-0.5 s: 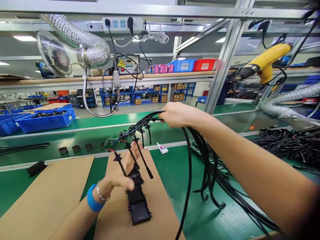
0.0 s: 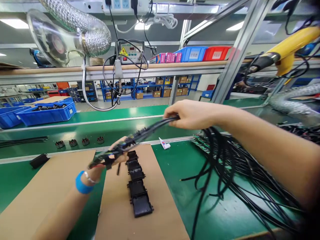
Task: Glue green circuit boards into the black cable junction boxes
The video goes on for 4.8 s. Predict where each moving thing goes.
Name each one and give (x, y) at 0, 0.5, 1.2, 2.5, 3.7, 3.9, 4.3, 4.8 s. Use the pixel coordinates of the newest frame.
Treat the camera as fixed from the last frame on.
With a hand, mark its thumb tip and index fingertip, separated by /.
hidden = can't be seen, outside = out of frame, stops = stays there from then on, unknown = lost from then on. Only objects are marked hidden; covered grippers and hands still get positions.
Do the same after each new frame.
round green circuit board with cables: hidden (136, 163) (133, 154) stops
round green circuit board with cables: hidden (141, 189) (141, 189) (141, 186) (135, 175) (134, 172) stops
round green circuit board with cables: hidden (145, 204) (145, 204) (145, 204) (145, 204) (145, 204) (145, 204) (144, 223)
left hand: (129, 157)/(134, 145) (119, 193)/(128, 180) (122, 157)/(122, 159) (133, 187)/(132, 184) (123, 176)/(125, 176) (123, 176)/(125, 175) (125, 178)/(126, 176) (134, 207)/(133, 204)

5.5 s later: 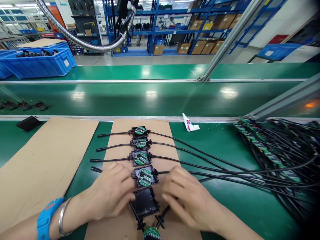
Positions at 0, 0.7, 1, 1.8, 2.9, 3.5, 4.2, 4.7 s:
round green circuit board with cables: (151, 234) (143, 209) (142, 200) (151, 198) hidden hidden hidden hidden
white glue tube: (189, 124) (189, 124) (189, 124) (189, 124) (172, 124) (148, 131) (145, 130) (146, 134)
black junction box: (145, 201) (145, 201) (143, 196) (150, 195) (145, 190) (145, 190) hidden hidden
left hand: (130, 191)/(132, 189) (107, 212)/(107, 222) (110, 197)/(110, 206) (119, 201)/(120, 208) (155, 139)/(155, 139) (148, 134)/(147, 141) (148, 134)/(148, 137) (149, 136)/(150, 141)
right hand: (167, 193)/(165, 194) (168, 194)/(164, 197) (167, 189)/(168, 196) (176, 190)/(177, 197) (169, 125)/(171, 126) (148, 133)/(145, 142) (148, 138)/(150, 142) (150, 144)/(148, 141)

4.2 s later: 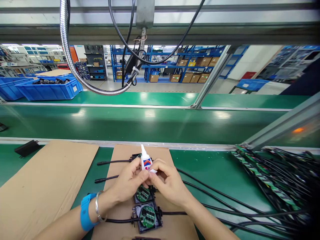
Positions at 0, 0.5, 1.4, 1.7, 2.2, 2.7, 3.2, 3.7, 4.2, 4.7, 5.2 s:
white glue tube: (146, 163) (147, 166) (142, 145) (139, 146) (142, 147) (146, 149) (145, 146) (144, 158) (145, 163) (150, 161) (146, 159)
left hand: (149, 169)/(150, 171) (150, 171)/(152, 174) (143, 182)/(146, 167) (143, 182)/(146, 166) (143, 182)/(146, 167) (143, 182)/(145, 167) (143, 183)/(145, 167) (147, 202)/(150, 185) (147, 203)/(149, 187) (148, 201)/(149, 187) (147, 199)/(149, 186)
right hand: (149, 172)/(151, 176) (152, 180)/(150, 175) (138, 148)/(143, 150) (136, 150)/(140, 152) (139, 150)/(142, 152) (143, 151)/(145, 154) (143, 148)/(143, 151) (141, 161)/(142, 163) (148, 164)/(143, 169) (151, 162)/(149, 166) (146, 160)/(145, 163)

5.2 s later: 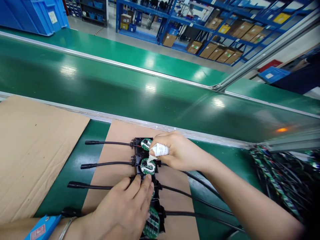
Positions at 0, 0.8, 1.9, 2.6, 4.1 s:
white glue tube: (158, 151) (156, 195) (164, 185) outside outside
left hand: (152, 205)/(154, 183) (136, 233)/(147, 212) (136, 239)/(147, 214) outside unknown
right hand: (157, 152)/(156, 156) (160, 192)/(147, 196) (166, 184)/(158, 187) (169, 231)/(156, 235) outside

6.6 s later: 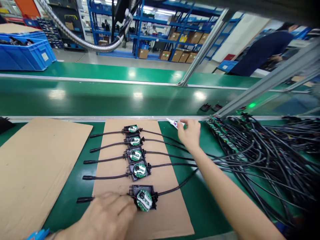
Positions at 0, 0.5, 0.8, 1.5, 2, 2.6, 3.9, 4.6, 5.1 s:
round green circuit board with cables: (144, 200) (149, 196) (146, 197) (139, 192) (140, 192) (142, 190) (141, 187) (140, 194) (140, 194)
left hand: (127, 211)/(135, 207) (126, 201)/(127, 207) (131, 199)/(131, 204) (123, 197)/(128, 205) (122, 203)/(132, 187) (136, 207)/(141, 202) (134, 216)/(149, 194) (127, 174)/(130, 175) (125, 172)/(128, 176)
right hand: (177, 126)/(177, 127) (180, 209)/(165, 205) (173, 217)/(166, 223) (154, 212)/(141, 193) (151, 209)/(143, 192) (161, 209)/(153, 200) (157, 186)/(156, 192) (161, 173)/(154, 176) (150, 174)/(139, 170)

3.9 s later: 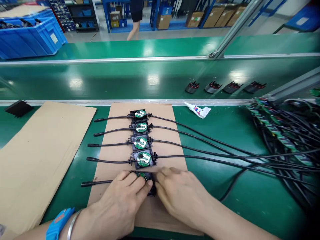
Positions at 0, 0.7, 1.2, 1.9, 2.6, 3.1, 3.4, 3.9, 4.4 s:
round green circuit board with cables: (143, 177) (141, 183) stops
left hand: (133, 203)/(152, 185) (127, 162)/(132, 164) (127, 160)/(130, 164) (124, 166)/(131, 167) (126, 179)/(134, 162) (138, 169)/(144, 170) (136, 170)/(146, 170) (137, 174)/(144, 170) (136, 172)/(149, 159)
right hand: (162, 178)/(161, 184) (167, 166)/(158, 168) (155, 164)/(144, 159) (154, 167)/(143, 158) (151, 169)/(144, 163) (164, 172)/(156, 165) (160, 163)/(161, 172) (162, 167)/(157, 169) (160, 163)/(154, 163)

